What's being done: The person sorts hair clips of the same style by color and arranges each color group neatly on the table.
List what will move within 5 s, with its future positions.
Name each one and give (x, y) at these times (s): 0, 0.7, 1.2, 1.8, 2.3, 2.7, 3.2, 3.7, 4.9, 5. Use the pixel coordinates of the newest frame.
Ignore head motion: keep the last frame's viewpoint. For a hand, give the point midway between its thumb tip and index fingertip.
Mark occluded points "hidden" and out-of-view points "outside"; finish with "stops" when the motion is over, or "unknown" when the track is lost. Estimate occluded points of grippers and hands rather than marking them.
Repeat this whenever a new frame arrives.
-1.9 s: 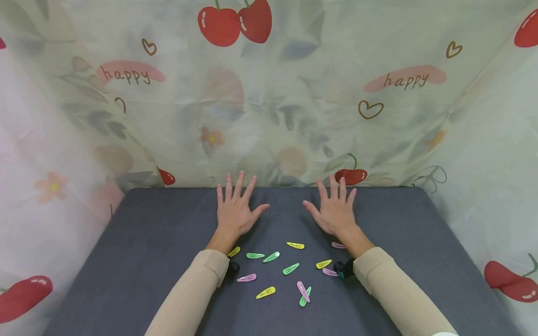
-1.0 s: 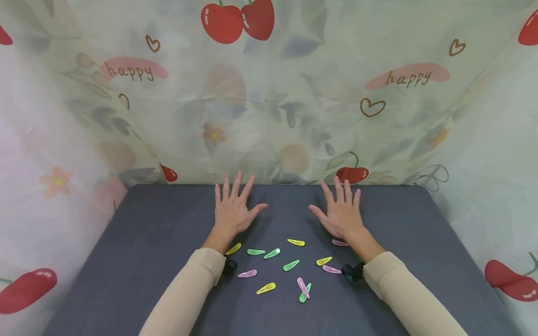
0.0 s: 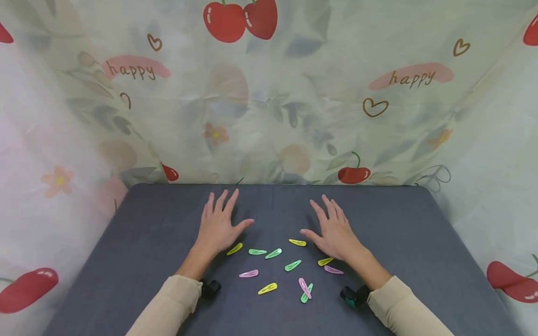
yellow hair clip: (235, 248) (235, 248) (236, 248) (236, 251) (232, 238) (226, 216) (223, 202) stops
left hand: (246, 204) (235, 225) (235, 243) (235, 246) (234, 235) (231, 210) (226, 196) stops
right hand: (306, 214) (297, 231) (297, 240) (298, 241) (298, 241) (298, 242) (298, 241) (298, 241) (302, 234) (301, 233)

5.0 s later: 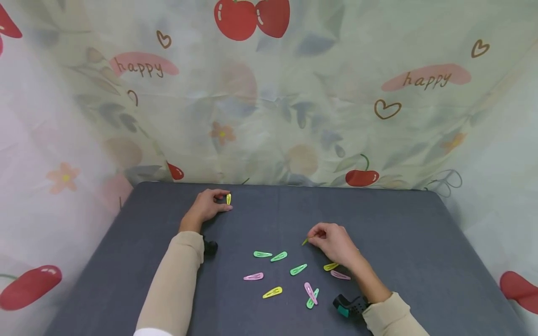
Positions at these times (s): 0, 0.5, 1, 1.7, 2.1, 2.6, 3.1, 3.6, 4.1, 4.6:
yellow hair clip: (306, 241) (303, 228) (283, 211) (256, 198) stops
right hand: (308, 236) (300, 220) (281, 204) (256, 193) (253, 194) (251, 188) (258, 201) unknown

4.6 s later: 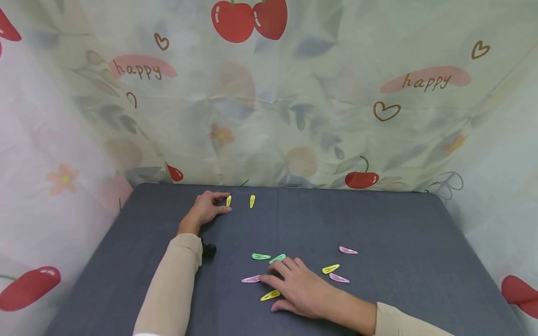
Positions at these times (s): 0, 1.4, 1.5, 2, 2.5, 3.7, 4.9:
yellow hair clip: (271, 295) (278, 294) (277, 293) (274, 293) hidden (227, 228) (225, 226)
right hand: (265, 289) (274, 287) (274, 286) (273, 284) (262, 279) (229, 220) (227, 218)

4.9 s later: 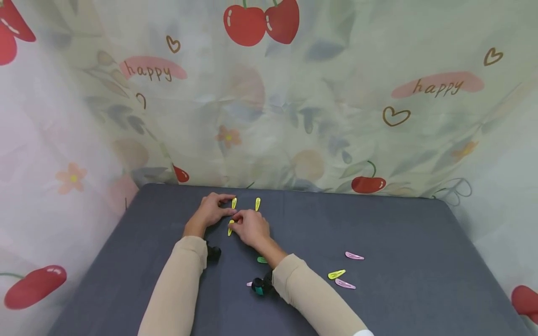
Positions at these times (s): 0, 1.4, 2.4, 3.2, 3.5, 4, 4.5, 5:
yellow hair clip: (336, 274) (336, 274) (336, 274) (337, 273) (331, 274) (328, 262) (319, 249) (294, 233)
right hand: (232, 220) (283, 230) (316, 259) (327, 270) (328, 270) (323, 259) (314, 242) (292, 225)

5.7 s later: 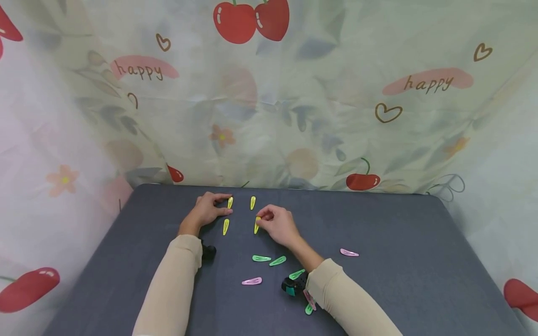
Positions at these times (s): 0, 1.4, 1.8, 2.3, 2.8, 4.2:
left hand: (234, 201) (230, 195) (237, 193) (249, 219) (256, 247) (254, 275)
right hand: (258, 218) (254, 210) (273, 208) (305, 223) (329, 239) (344, 242)

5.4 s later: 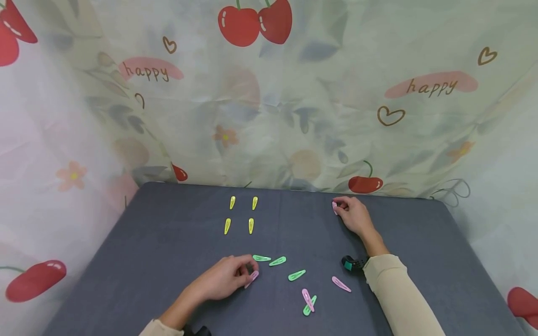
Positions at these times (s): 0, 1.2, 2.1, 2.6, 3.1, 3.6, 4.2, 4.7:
pink hair clip: (251, 278) (289, 207) (313, 205) stops
left hand: (257, 272) (291, 203) (313, 201) (315, 192) (328, 217) (327, 252) (334, 274) (336, 281)

